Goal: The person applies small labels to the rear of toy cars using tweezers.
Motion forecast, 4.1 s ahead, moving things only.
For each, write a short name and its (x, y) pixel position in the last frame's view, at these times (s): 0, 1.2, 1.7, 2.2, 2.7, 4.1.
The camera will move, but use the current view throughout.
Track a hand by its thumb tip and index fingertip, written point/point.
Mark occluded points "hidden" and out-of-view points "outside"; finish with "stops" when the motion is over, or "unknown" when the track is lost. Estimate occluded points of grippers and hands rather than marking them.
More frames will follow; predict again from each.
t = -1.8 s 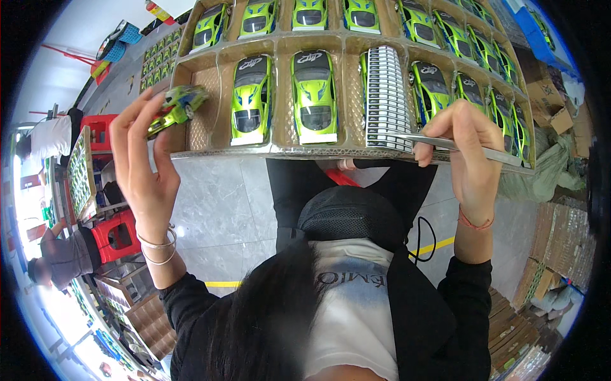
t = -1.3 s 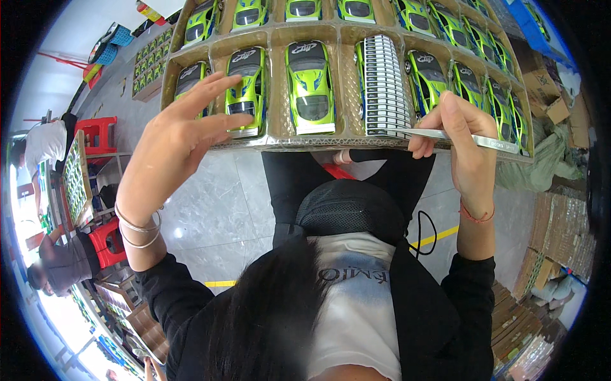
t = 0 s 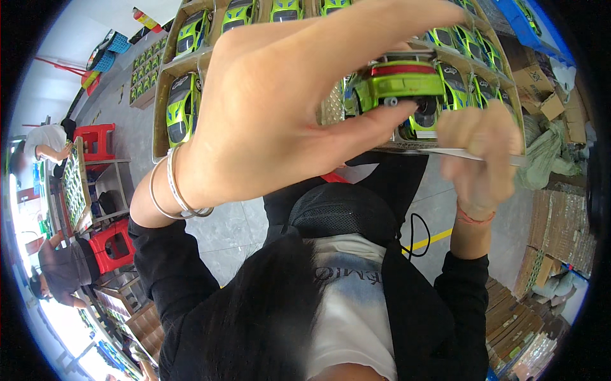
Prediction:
green toy car: (396, 84) (406, 118) (402, 117) (343, 91) (226, 97) (227, 119)
sheet of small labels: (333, 107) (333, 107) (333, 107) (333, 107) (333, 107) (382, 230)
metal tweezers: (463, 154) (502, 146) (500, 143) (516, 113) (417, 136) (439, 231)
left hand: (387, 100)/(417, 40) (391, 136)/(430, 88) (391, 135)/(421, 83) (312, 129)/(332, 86) (215, 141)/(215, 130) (335, 232)/(362, 230)
right hand: (507, 127)/(474, 152) (539, 112)/(505, 135) (537, 109)/(502, 133) (569, 131)/(531, 127) (381, 140)/(395, 113) (411, 233)/(410, 212)

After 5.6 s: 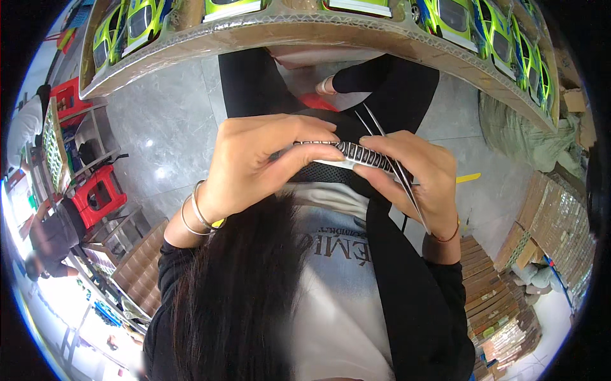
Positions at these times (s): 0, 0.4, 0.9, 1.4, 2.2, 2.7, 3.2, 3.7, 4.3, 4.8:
sheet of small labels: (355, 155) (334, 152) (349, 158) (346, 163) (353, 160) (355, 161) (360, 165) (339, 145) (344, 154) (347, 146)
metal tweezers: (396, 167) (380, 161) (399, 162) (401, 163) (406, 165) (409, 166) (411, 152) (434, 150) (412, 152) (423, 154)
left hand: (325, 155)/(324, 143) (334, 181)/(332, 136) (338, 159)/(329, 150) (335, 165)/(331, 150) (336, 153)/(341, 141) (343, 155)/(346, 139) (353, 157)/(356, 144) (324, 142)/(316, 125) (334, 150)/(325, 132) (313, 134)/(298, 131)
right hand: (364, 173)/(370, 145) (369, 162)/(362, 138) (366, 175)/(371, 146) (364, 171)/(368, 153) (361, 169)/(377, 143) (368, 164)/(382, 145) (374, 164)/(387, 146) (394, 148)/(407, 132) (374, 153)/(379, 139) (384, 149)/(392, 136)

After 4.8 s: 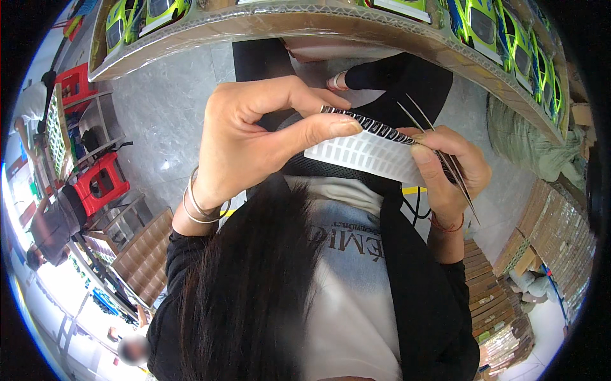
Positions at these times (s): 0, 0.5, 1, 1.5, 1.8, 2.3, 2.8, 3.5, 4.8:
sheet of small labels: (374, 145) (371, 156) (375, 168) (401, 160) (492, 144) (449, 7) outside outside outside
metal tweezers: (445, 157) (430, 169) (428, 175) (456, 186) (511, 220) (496, 66) (469, 16) hidden hidden
left hand: (343, 130)/(328, 126) (366, 153)/(360, 130) (367, 172)/(366, 158) (354, 136)/(377, 122) (440, 67)/(487, 39) outside outside outside unknown
right hand: (408, 150)/(416, 137) (390, 160)/(403, 149) (389, 172)/(401, 157) (409, 177)/(431, 160) (446, 192)/(502, 145) (467, 68)/(467, 20) (417, 83)/outside unknown

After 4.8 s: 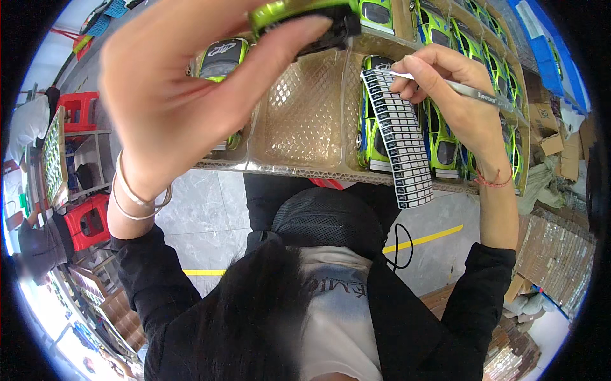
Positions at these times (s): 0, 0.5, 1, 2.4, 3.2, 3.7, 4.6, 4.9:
green toy car: (307, 21) (433, 20) (446, 73) (449, 76) (455, 77) (473, 75) (308, 102) (318, 95)
sheet of small labels: (399, 136) (399, 136) (399, 136) (399, 136) (399, 136) (399, 136) (399, 136) (409, 106)
metal tweezers: (453, 86) (519, 116) (542, 139) (537, 137) (536, 139) (545, 132) (474, 99) (499, 111)
left hand: (306, 47)/(343, 3) (450, 53)/outside (451, 93)/(491, 45) (445, 92)/(489, 48) (446, 91)/(489, 51) (429, 89)/(473, 70) (381, 187)/(399, 143) (391, 169)/(401, 142)
right hand: (409, 66)/(398, 73) (531, 105)/(503, 100) (560, 124)/(526, 112) (555, 123)/(521, 115) (550, 119)/(518, 112) (561, 119)/(530, 104) (449, 66)/(427, 82) (496, 80)/(464, 83)

